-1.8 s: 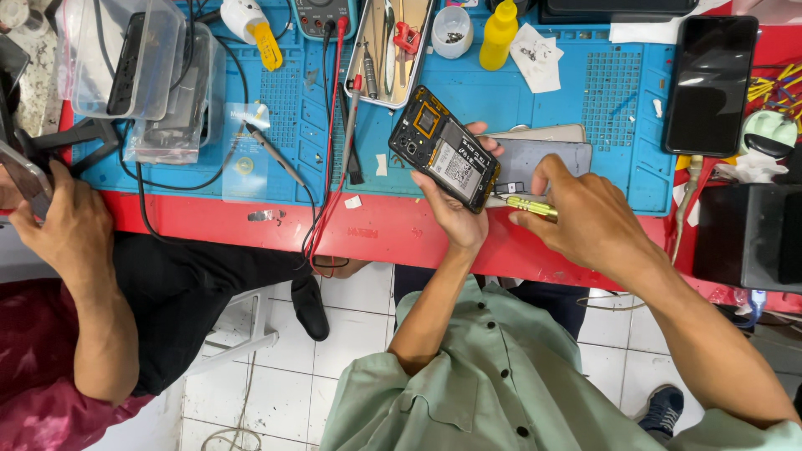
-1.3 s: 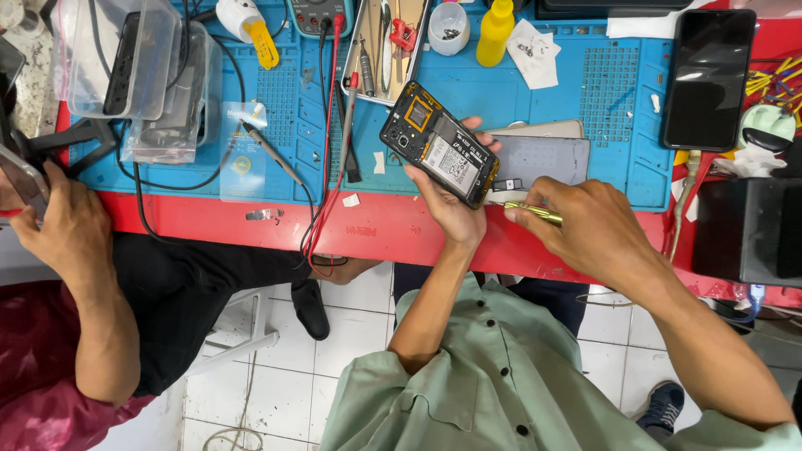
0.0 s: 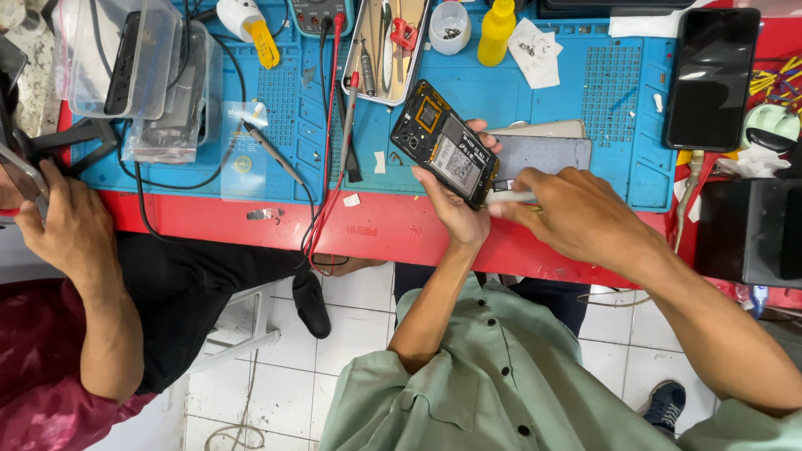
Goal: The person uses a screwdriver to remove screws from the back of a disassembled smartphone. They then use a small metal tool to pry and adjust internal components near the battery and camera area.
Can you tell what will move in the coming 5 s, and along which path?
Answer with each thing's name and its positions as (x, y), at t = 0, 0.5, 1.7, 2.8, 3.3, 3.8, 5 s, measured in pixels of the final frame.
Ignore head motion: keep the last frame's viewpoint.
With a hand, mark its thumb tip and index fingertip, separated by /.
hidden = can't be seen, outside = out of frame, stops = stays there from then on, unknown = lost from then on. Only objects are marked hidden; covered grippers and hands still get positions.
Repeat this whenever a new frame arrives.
yellow-green precision screwdriver: (529, 207) (521, 210) (527, 206) (518, 208) (509, 207) (515, 206) (528, 205)
right hand: (508, 207)/(523, 203) (508, 226)/(525, 194) (506, 204)/(527, 218) (511, 215)/(514, 214) (513, 196)/(533, 225) (514, 223)/(521, 192) (503, 198)/(531, 213)

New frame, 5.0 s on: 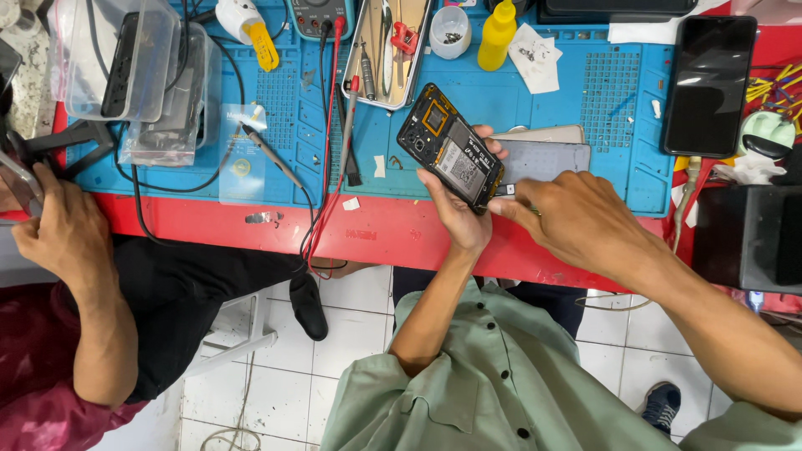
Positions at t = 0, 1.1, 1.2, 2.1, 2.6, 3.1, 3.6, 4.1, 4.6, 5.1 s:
yellow-green precision screwdriver: (529, 210) (525, 210) (530, 210) (517, 222) (528, 219) (520, 227) (534, 195) (537, 191) (542, 188) (540, 195)
left hand: (418, 174)/(461, 125) (413, 173)/(459, 125) (414, 169)/(466, 128) (416, 167)/(456, 124) (414, 161)/(465, 123) (412, 164)/(463, 124) (412, 168)/(460, 125) (398, 172)/(435, 122) (397, 171)/(445, 122) (396, 170)/(453, 123)
right hand: (504, 204)/(532, 218) (515, 219)/(523, 192) (513, 221)/(521, 200) (501, 225)/(514, 222) (514, 218)/(521, 216) (507, 228)/(516, 226) (538, 198)/(526, 194) (540, 187)/(539, 186) (532, 175)/(555, 179) (564, 222)/(529, 170)

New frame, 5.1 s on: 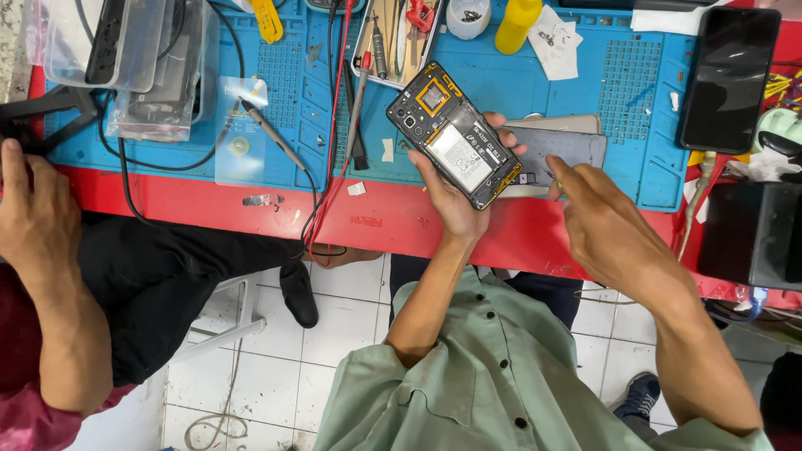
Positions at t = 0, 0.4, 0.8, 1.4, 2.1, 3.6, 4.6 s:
disassembled black smartphone: (454, 135) (457, 132) (463, 132) (468, 131) (471, 131) (466, 133) (460, 133)
yellow-green precision screwdriver: (559, 185) (547, 203) (545, 202) (535, 192) (542, 193) (535, 206) (544, 179)
left hand: (410, 154)/(472, 107) (417, 153)/(485, 108) (427, 159)/(497, 119) (436, 160)/(500, 121) (436, 158)/(505, 124) (419, 149)/(475, 100) (416, 146)/(471, 103)
right hand: (582, 214)/(548, 158) (531, 207)/(538, 193) (533, 201)/(534, 193) (533, 185)/(568, 212) (523, 215)/(557, 172) (521, 210)/(530, 205) (540, 190)/(532, 184)

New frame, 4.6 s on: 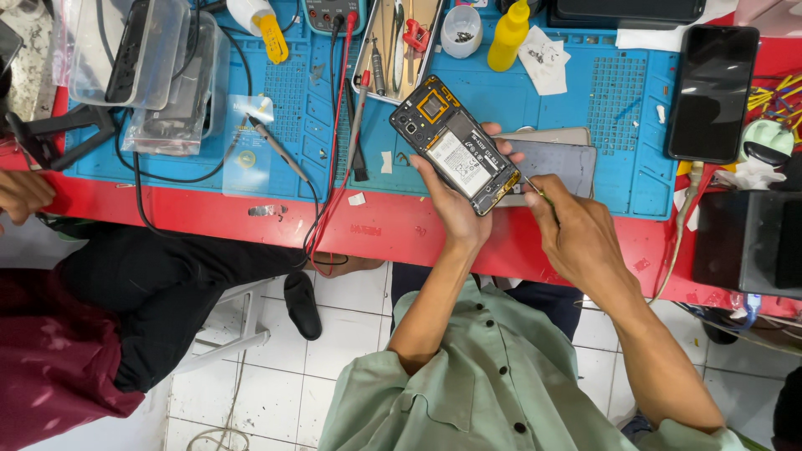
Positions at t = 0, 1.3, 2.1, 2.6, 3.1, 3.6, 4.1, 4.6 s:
disassembled black smartphone: (455, 145) (458, 140) (465, 135) (472, 140) (466, 137) stops
yellow-green precision screwdriver: (536, 189) (569, 179) (519, 202) (523, 217) (545, 186) (550, 188) (532, 190) (553, 179)
left hand: (413, 158)/(465, 117) (417, 150)/(470, 109) (432, 150)/(491, 115) (438, 159)/(507, 131) (427, 147)/(496, 122) (425, 145)/(490, 117) (419, 147)/(497, 122) (429, 148)/(499, 127)
right hand: (532, 199)/(525, 194) (545, 184)/(541, 181) (506, 200)/(508, 196) (508, 209)/(509, 203) (530, 190)/(531, 182) (522, 191)/(522, 184) (515, 195)/(518, 185) (522, 185)/(534, 187)

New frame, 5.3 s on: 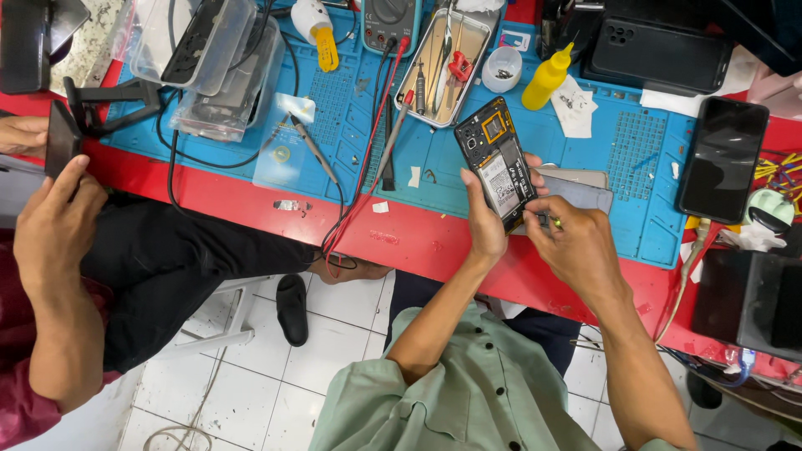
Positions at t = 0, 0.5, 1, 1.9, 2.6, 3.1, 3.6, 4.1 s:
disassembled black smartphone: (496, 164) (503, 163) (505, 166) (506, 169) (493, 167) (486, 164) (496, 173) (506, 196)
yellow-green precision screwdriver: (553, 222) (542, 227) (544, 223) (555, 222) (575, 208) (587, 213) (587, 202) (582, 178)
left hand: (452, 171)/(532, 158) (462, 169)/(539, 160) (469, 170)/(539, 164) (467, 170)/(539, 163) (452, 171)/(529, 156) (441, 165)/(506, 140) (458, 164)/(522, 145) (471, 176)/(538, 175)
right hand: (531, 218)/(528, 213) (533, 224)/(533, 221) (529, 223)/(530, 217) (531, 222)/(532, 221) (560, 209)/(560, 205) (576, 217)/(566, 191) (574, 204)/(577, 191) (574, 172)/(569, 169)

